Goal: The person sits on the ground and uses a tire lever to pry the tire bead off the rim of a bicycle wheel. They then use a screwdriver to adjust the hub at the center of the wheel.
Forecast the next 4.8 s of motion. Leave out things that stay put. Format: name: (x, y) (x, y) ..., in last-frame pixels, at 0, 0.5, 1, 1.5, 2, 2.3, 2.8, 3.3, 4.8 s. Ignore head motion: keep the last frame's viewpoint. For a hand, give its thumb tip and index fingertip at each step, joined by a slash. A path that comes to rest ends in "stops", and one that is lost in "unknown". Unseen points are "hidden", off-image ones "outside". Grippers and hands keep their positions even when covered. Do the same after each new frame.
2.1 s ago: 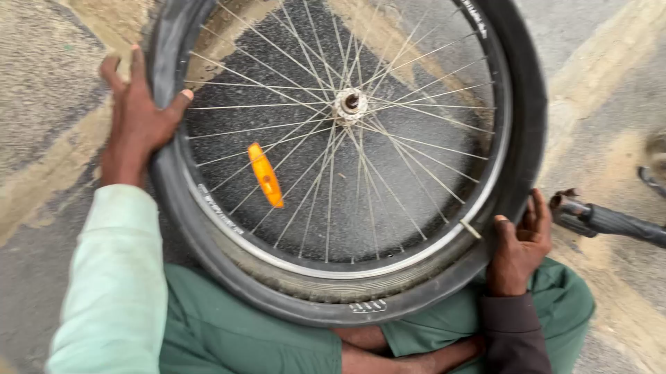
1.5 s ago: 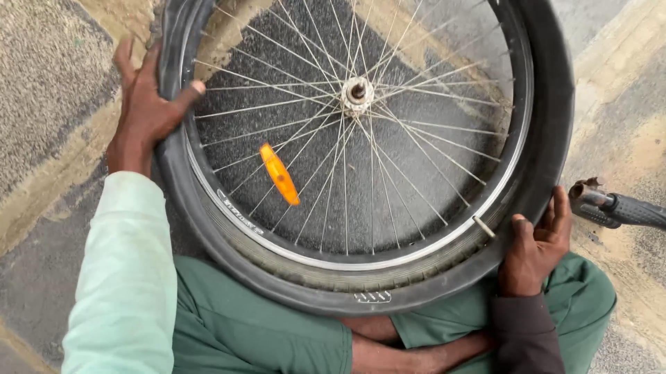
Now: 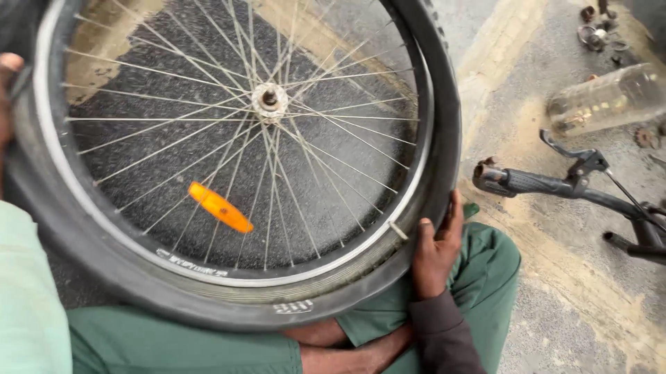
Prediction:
black rubber inner tube: (412, 247) (397, 259) (359, 292) (315, 314) (306, 261) (305, 255) (305, 250) (306, 249) (290, 248)
left hand: (33, 85)/(18, 99) (223, 160)/(197, 123) (303, 296)/(325, 268) (273, 322)/(291, 288) (295, 270)/(282, 259) (293, 274)/(294, 247) (294, 261)/(294, 254) (295, 259)/(296, 254) (306, 301)/(297, 271)
right hand: (427, 220)/(456, 191) (411, 236)/(444, 212) (375, 271)/(385, 245) (333, 320)/(318, 291) (331, 270)/(304, 228) (314, 262)/(306, 242) (311, 258)/(315, 246) (313, 268)/(318, 255) (313, 250)/(320, 246)

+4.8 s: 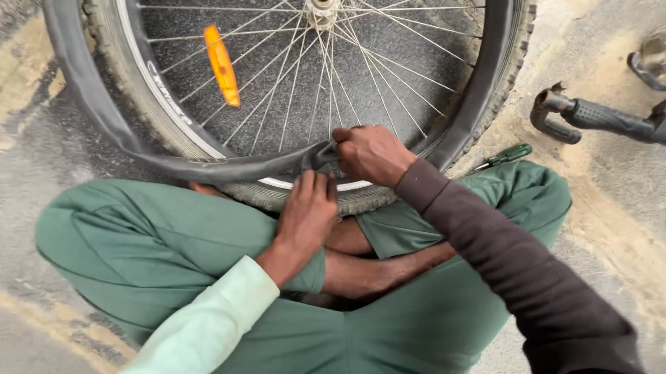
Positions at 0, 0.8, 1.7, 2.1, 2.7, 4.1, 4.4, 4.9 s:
bicycle wheel with orange reflector: (323, 8) (313, 13) (319, 13) (321, 16) (320, 4) outside outside outside
black rubber inner tube: (323, 156) (316, 153) (341, 161) (342, 162) (349, 165) (338, 171) (339, 165) (335, 164)
left hand: (332, 210)/(326, 180) (328, 199)/(329, 192) (327, 212)/(334, 148) (327, 196)/(336, 175) (330, 222)/(337, 170) (324, 171)/(317, 157) (326, 153)/(317, 152) (325, 145)/(314, 152)
right hand: (345, 161)/(352, 158) (338, 159)/(340, 152) (364, 217)/(346, 149) (363, 207)/(346, 167) (361, 164)/(357, 154) (374, 178)/(374, 155) (361, 175)/(367, 147) (349, 153)/(353, 146)

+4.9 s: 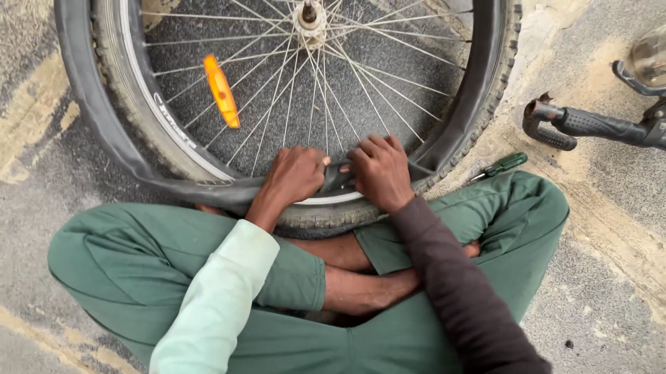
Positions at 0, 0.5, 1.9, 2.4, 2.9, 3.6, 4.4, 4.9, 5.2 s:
bicycle wheel with orange reflector: (309, 21) (318, 18) (320, 20) (325, 26) (324, 29) outside (312, 5) (317, 17) (328, 2)
black rubber inner tube: (336, 177) (343, 164) (341, 146) (344, 214) (356, 215) (381, 183) (338, 177) stops
left hand: (326, 158)/(316, 166) (336, 179)/(325, 168) (321, 162)/(321, 138) (322, 210)/(328, 194) (136, 78)/(69, 76) (143, 44)/(99, 14) (325, 182)/(331, 172) (329, 183)/(327, 173) (333, 218)/(329, 213)
right hand: (349, 166)/(352, 159) (350, 160)/(360, 158) (351, 165)/(360, 143) (375, 215)/(368, 196) (476, 129)/(502, 105) (494, 90)/(531, 47) (357, 219)/(351, 187) (357, 220)/(357, 201) (356, 220)/(360, 198)

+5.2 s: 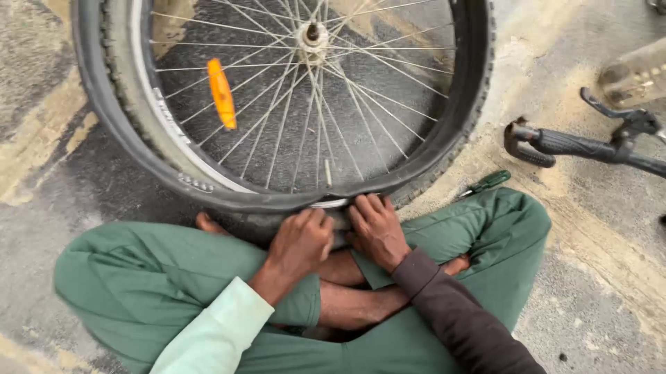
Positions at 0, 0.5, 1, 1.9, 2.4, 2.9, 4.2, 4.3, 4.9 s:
bicycle wheel with orange reflector: (312, 39) (309, 38) (298, 16) (299, 42) (297, 41) (295, 41) (303, 46) (294, 40) (282, 45)
black rubber inner tube: (329, 194) (329, 194) (314, 158) (320, 168) (327, 171) (323, 173) (328, 180) (322, 174) (304, 141)
green-handled screwdriver: (486, 183) (474, 183) (471, 165) (366, 216) (358, 215) (352, 208) (339, 193) (338, 192) (319, 180)
left hand: (328, 236)/(324, 231) (330, 223)/(333, 212) (302, 167)/(308, 132) (318, 166)/(324, 159) (322, 208)/(328, 168) (322, 204)/(326, 168) (334, 215)/(328, 166) (341, 218)/(335, 177) (290, 150)/(292, 138)
right hand: (351, 237)/(353, 215) (479, 182)/(471, 170) (483, 169)/(470, 163) (358, 221)/(356, 208) (359, 227)/(356, 210) (358, 226)/(355, 205) (324, 198)/(348, 181) (316, 169)/(330, 158) (304, 141)/(305, 124)

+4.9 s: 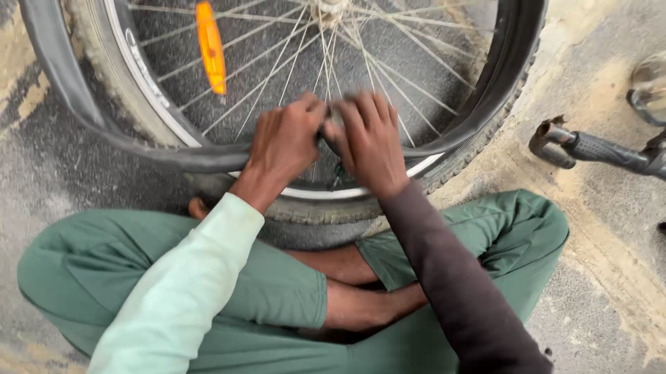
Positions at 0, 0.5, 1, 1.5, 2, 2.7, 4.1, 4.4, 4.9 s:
bicycle wheel with orange reflector: (329, 5) (350, 3) (353, 30) (344, 32) (339, 25) (355, 34) (352, 16) (355, 17) (362, 13)
black rubber inner tube: (326, 123) (324, 126) (317, 150) (317, 150) (317, 150) (317, 150) (321, 157) stops
green-handled screwdriver: (339, 171) (339, 176) (376, 231) hidden hidden hidden (363, 182) (366, 185) (368, 187)
left hand: (311, 131)/(317, 118) (324, 180)/(322, 170) (328, 222)/(324, 190) (326, 217)/(323, 180) (326, 217)/(320, 180) (337, 205)/(322, 174) (344, 233)/(328, 192) (347, 220)/(349, 195) (347, 213)/(352, 197)
right hand: (332, 126)/(337, 105) (355, 194)/(344, 183) (370, 233)/(374, 216) (348, 222)/(360, 202) (346, 234)/(354, 214) (339, 210)/(355, 191) (329, 139)/(365, 146) (337, 130)/(360, 148) (342, 136)/(362, 150)

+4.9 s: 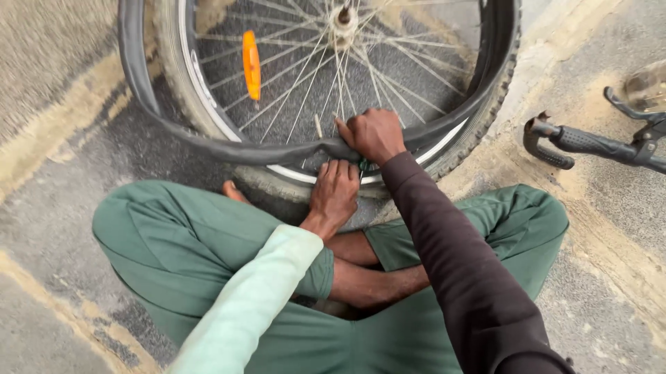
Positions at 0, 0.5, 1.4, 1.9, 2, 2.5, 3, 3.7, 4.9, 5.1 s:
bicycle wheel with orange reflector: (342, 23) (345, 25) (336, 23) (332, 23) (333, 24) (336, 23) (330, 16) (338, 21) (338, 35) (335, 35)
black rubber inner tube: (323, 145) (304, 147) (304, 147) (304, 147) (304, 147) (304, 147) (291, 139) (298, 146) stops
green-handled screwdriver: (364, 166) (389, 186) (375, 194) (373, 195) (367, 197) (356, 185) (345, 173) (355, 196) (360, 188) hidden
left hand: (349, 193)/(351, 177) (342, 192)/(351, 171) (317, 198)/(326, 178) (316, 193)/(325, 179) (317, 195)/(324, 181) (320, 205)/(328, 176) (344, 209)/(328, 170) (346, 208)/(327, 178) (345, 210)/(330, 180) (345, 211)/(333, 176)
right hand: (336, 122)/(356, 136) (378, 196)/(388, 167) (379, 209)/(380, 187) (364, 198)/(373, 192) (364, 194)/(371, 187) (338, 168)/(341, 157) (321, 157)/(326, 133) (362, 218)/(360, 207) (359, 200)/(369, 193) (359, 204)/(368, 197)

